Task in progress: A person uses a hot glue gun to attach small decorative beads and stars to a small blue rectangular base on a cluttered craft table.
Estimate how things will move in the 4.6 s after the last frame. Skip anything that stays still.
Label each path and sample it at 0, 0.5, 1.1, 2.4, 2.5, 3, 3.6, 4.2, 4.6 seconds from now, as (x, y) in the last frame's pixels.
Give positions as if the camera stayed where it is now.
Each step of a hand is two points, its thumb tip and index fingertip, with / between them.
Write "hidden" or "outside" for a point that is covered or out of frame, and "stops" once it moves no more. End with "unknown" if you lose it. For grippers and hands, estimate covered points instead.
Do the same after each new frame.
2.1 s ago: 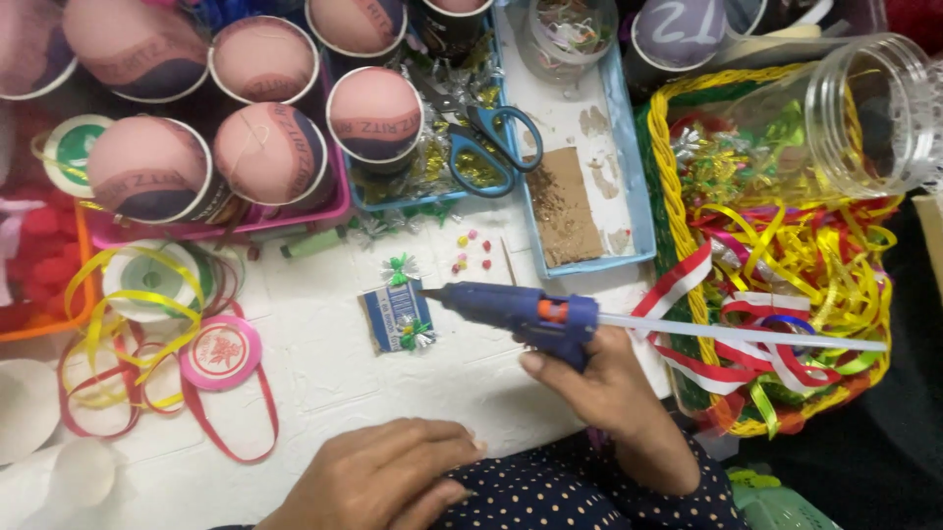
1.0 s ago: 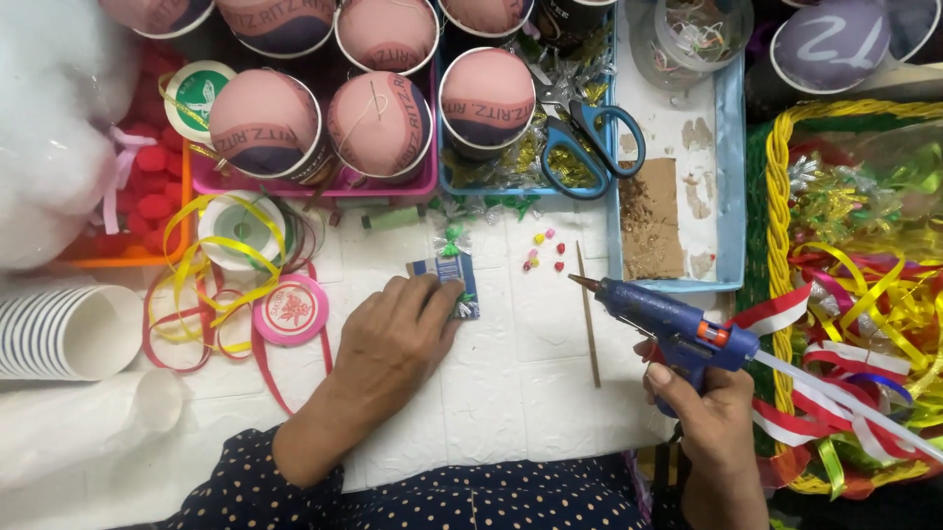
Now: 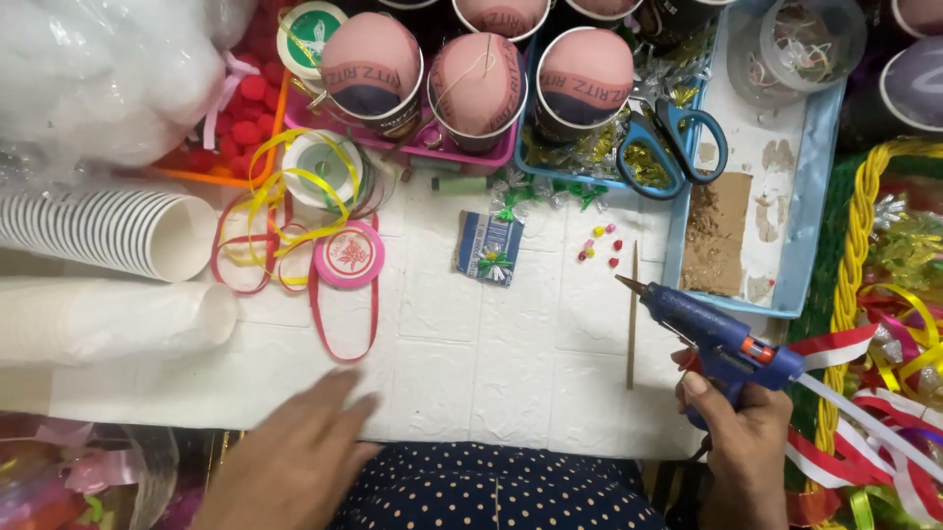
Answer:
blue hot glue gun: (715, 340) (711, 335) (702, 330) (693, 332) (691, 332) (677, 330) (648, 332) (630, 339) (630, 340)
left hand: (375, 448)/(372, 394) (331, 529)/(334, 445) (313, 508)/(274, 452) (368, 325)/(382, 313) (365, 443)/(368, 449) (313, 449)/(330, 417) (424, 365)/(427, 324) (489, 256)/(478, 259) (489, 250)/(482, 258)
right hand: (689, 375)/(684, 365) (686, 367)/(685, 363) (680, 366)/(677, 356) (670, 366)/(670, 354) (667, 365)/(666, 352) (659, 365)/(660, 348) (627, 372)/(637, 341) (616, 376)/(626, 365) (614, 375)/(622, 365)

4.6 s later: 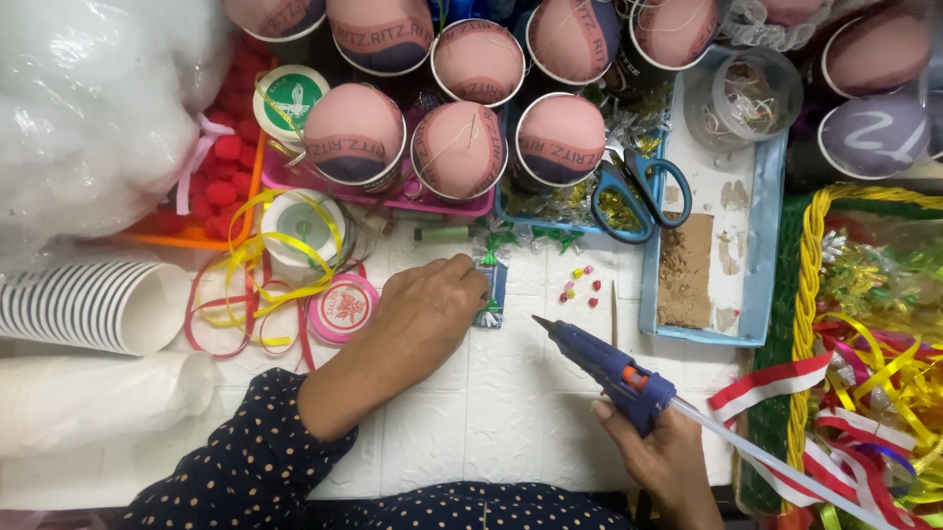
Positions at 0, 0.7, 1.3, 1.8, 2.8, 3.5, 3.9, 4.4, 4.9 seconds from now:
blue hot glue gun: (613, 371) (612, 372) (610, 372) (611, 372) (645, 366) (649, 369) (652, 370) (646, 377) (625, 384)
small blue rectangular card: (489, 291) (490, 289) (490, 288) (494, 287) (495, 285) (529, 324) (542, 312) (565, 317) (565, 317)
green and silver tinsel star: (488, 258) (488, 258) (488, 258) (488, 258) (488, 258) (508, 291) (509, 270) stops
green and silver tinsel star with yellow center: (488, 312) (492, 313) (492, 313) (493, 313) (478, 301) (516, 348) (525, 333) (535, 337) (535, 337)
left hand: (475, 295)/(468, 303) (456, 307)/(466, 313) (458, 302)/(466, 313) (470, 306)/(469, 314) (463, 306)/(470, 278) (492, 352)/(497, 304) (485, 326)/(499, 281) (501, 288)/(486, 264) (498, 264)/(494, 260)
right hand: (601, 407)/(607, 395) (600, 408)/(605, 391) (599, 407)/(606, 388) (600, 407)/(606, 389) (629, 405)/(636, 387) (633, 406)/(637, 395) (636, 405)/(641, 391) (629, 414)/(635, 397) (612, 421)/(615, 399)

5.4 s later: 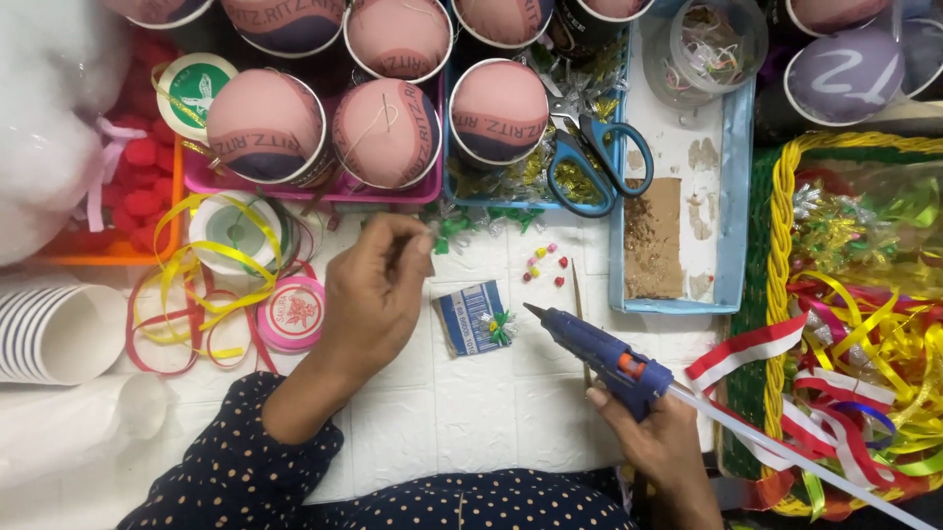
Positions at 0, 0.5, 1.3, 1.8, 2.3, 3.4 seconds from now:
blue hot glue gun: (609, 359) (631, 359) (629, 358) (639, 360) (631, 357) (628, 340)
green and silver tinsel star: (441, 237) (438, 218) (425, 244) stops
left hand: (426, 241)/(426, 240) (434, 258)/(431, 234) (478, 327)/(462, 323) (522, 279)/(500, 282) (525, 273)/(514, 269) (516, 281)/(508, 277)
right hand: (596, 398)/(601, 376) (613, 397)/(620, 379) (612, 398)/(620, 382) (619, 399)/(628, 381) (615, 398)/(623, 385) (609, 381)/(615, 362)

